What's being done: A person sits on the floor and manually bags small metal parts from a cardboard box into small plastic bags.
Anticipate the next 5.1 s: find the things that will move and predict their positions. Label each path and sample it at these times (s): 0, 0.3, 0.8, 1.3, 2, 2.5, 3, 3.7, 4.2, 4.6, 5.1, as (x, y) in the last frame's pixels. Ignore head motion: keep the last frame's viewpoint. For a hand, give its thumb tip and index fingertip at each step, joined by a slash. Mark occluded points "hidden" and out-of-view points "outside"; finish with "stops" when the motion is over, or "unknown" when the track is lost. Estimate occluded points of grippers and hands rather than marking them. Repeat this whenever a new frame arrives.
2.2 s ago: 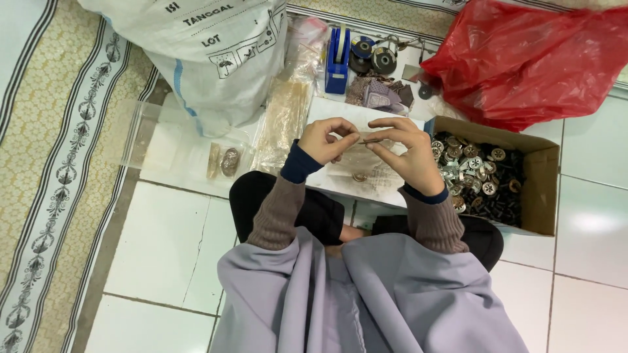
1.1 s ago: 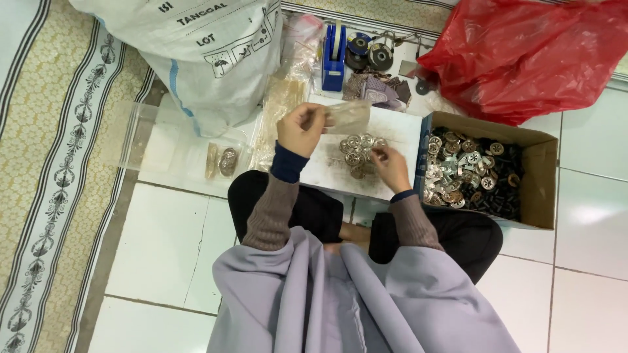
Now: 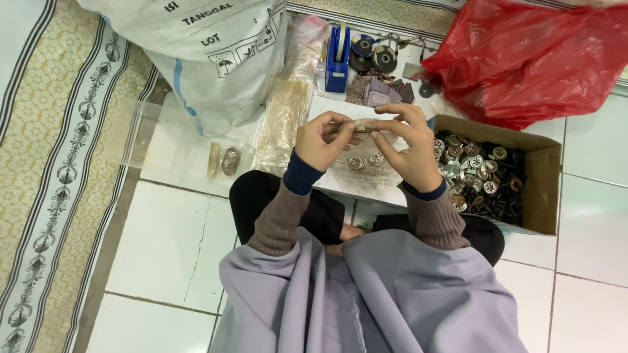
clear plastic bag: (361, 140) (361, 140) (375, 128) (377, 111) (362, 110) (369, 115) (381, 125) (372, 142) (369, 145) (352, 124) (345, 120)
round metal disc: (376, 159) (376, 159) (376, 159) (376, 159) (374, 158) (415, 131) (411, 101) hidden hidden hidden hidden
left hand: (353, 127)/(354, 124) (356, 127)/(357, 123) (355, 143)/(353, 121) (344, 132)/(342, 131) (327, 128)/(329, 119) (339, 130)/(342, 127) (351, 137)/(353, 133) (372, 147)/(372, 124) (366, 137)/(366, 127) (338, 119)/(337, 118) (333, 117)/(327, 112)
right hand: (373, 128)/(368, 124) (374, 130)/(371, 126) (397, 126)/(393, 123) (418, 116)/(436, 90) (369, 166)/(375, 154) (424, 132)/(418, 127) (425, 98)/(418, 92) (388, 133)/(387, 126) (383, 137)/(379, 123) (394, 113)/(391, 107) (350, 163)/(365, 158)

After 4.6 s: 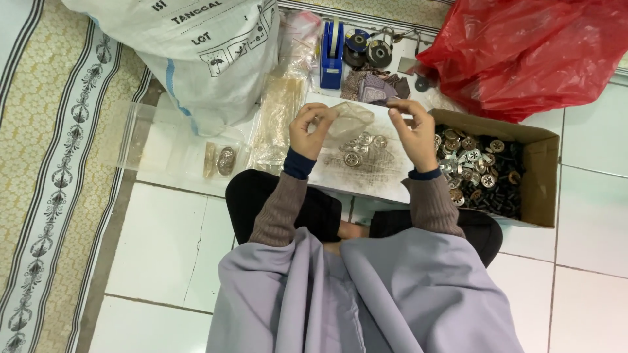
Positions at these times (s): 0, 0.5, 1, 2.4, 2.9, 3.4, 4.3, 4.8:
clear plastic bag: (348, 121) (342, 117) (351, 130) (369, 138) (366, 145) (370, 138) (424, 120) (419, 119)
round metal disc: (351, 159) (354, 158) (374, 148) (397, 130) (379, 129) hidden hidden hidden
left hand: (334, 116)/(333, 116) (330, 114)/(323, 110) (344, 124)/(340, 122) (362, 138)/(359, 118) (366, 134)/(363, 125) (363, 119)/(363, 116) (361, 149)/(363, 126) (366, 148)/(343, 102)
right hand: (390, 109)/(387, 103) (348, 160)/(363, 155) (374, 149)/(379, 144) (407, 129)/(411, 123) (388, 128)/(395, 122) (388, 128)/(387, 122) (480, 113)/(483, 113) (481, 106)/(490, 108)

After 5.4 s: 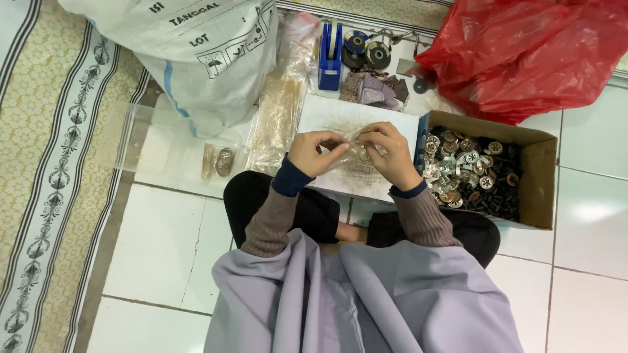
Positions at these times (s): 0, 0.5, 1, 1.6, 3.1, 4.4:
clear plastic bag: (355, 150) (331, 128) (336, 130) (354, 140) (370, 144) (454, 128)
left hand: (345, 147)/(342, 143) (318, 129)/(318, 129) (329, 124)/(324, 126) (341, 121)/(343, 126) (366, 116)/(370, 121) (377, 169)/(372, 148)
right hand: (365, 139)/(359, 141) (352, 147)/(356, 130) (363, 142)/(366, 136) (363, 132)/(361, 112) (374, 154)/(371, 139) (463, 138)/(463, 133)

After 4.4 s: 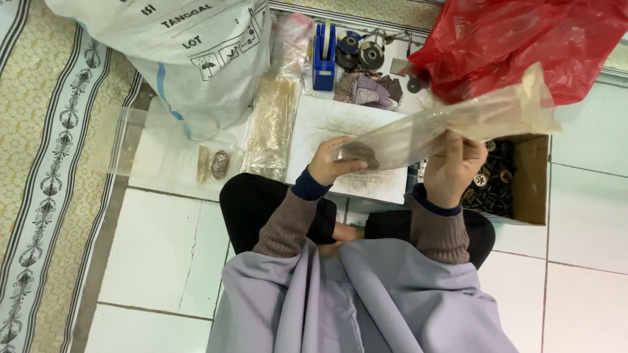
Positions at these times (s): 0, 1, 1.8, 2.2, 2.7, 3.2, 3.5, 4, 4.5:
clear plastic bag: (446, 124) (340, 135) (336, 123) (350, 125) (357, 132) (356, 138) (356, 130) (356, 126) (359, 126)
round metal disc: hidden hidden (365, 150) (388, 121) (359, 137) hidden hidden hidden hidden
round metal disc: hidden hidden (374, 148) (406, 121) (380, 131) (365, 134) (368, 125) (364, 112) (371, 118)
left hand: (371, 166)/(366, 145) (349, 166)/(342, 135) (327, 137)/(328, 138) (343, 141)/(343, 145) (352, 150)/(349, 153) (356, 148)/(353, 157) (356, 137)/(358, 138) (355, 124)/(354, 122) (351, 132)/(352, 130)
right hand: (455, 133)/(455, 128) (352, 151)/(349, 145) (367, 156)/(373, 145) (399, 126)/(407, 110) (377, 139)/(374, 126) (365, 140)/(365, 124) (366, 130)/(374, 118) (366, 113)/(371, 111) (380, 118)/(386, 114)

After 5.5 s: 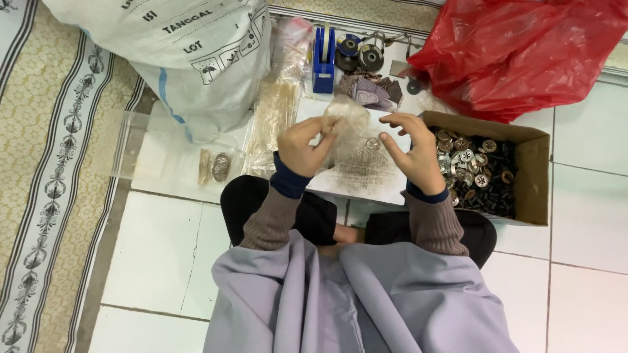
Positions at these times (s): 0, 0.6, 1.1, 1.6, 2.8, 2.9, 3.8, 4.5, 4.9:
clear plastic bag: (346, 127) (298, 115) (314, 118) (319, 119) (405, 132) (405, 133) (395, 125) (337, 105) (356, 125)
left hand: (339, 128)/(331, 134) (255, 88)/(291, 82) (332, 131)/(330, 117) (343, 135)/(349, 124) (366, 152)/(359, 121) (371, 165)/(364, 123) (357, 164)/(346, 140) (328, 155)/(323, 139) (332, 159)/(332, 149)
right hand: (380, 132)/(381, 119) (344, 158)/(340, 167) (387, 147)/(381, 143) (394, 153)/(389, 155) (388, 163)/(393, 156) (387, 164)/(393, 156) (396, 152)/(390, 145) (336, 159)/(339, 153) (371, 152)/(376, 148)

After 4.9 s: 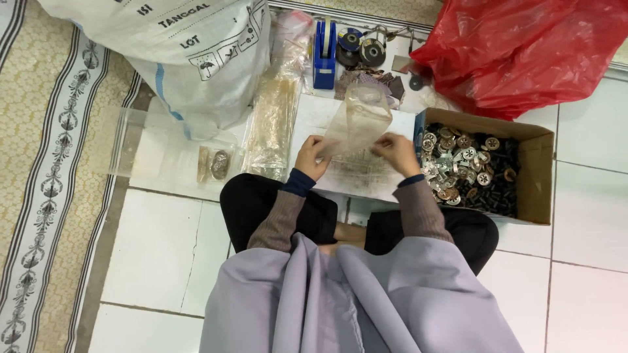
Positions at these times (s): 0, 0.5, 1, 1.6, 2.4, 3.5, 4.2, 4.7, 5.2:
clear plastic bag: (357, 122) (369, 138) (377, 141) (389, 126) (358, 139) (358, 135) (407, 110) (376, 106) (362, 140)
round metal disc: (378, 147) (392, 122) (360, 166) hidden hidden hidden hidden hidden hidden
left hand: (333, 156)/(333, 146) (336, 162)/(338, 150) (342, 174)/(340, 151) (333, 153)/(332, 146) (340, 147)/(333, 145) (347, 147)/(338, 147) (352, 174)/(353, 151) (350, 155)/(336, 169) (350, 168)/(345, 150)
right hand: (372, 150)/(377, 145) (391, 124)/(397, 118) (406, 128)/(407, 129) (438, 110)/(427, 115) (376, 149)/(377, 133) (380, 140)/(368, 130) (390, 137)/(381, 134) (362, 160)/(363, 149) (362, 163)/(363, 147)

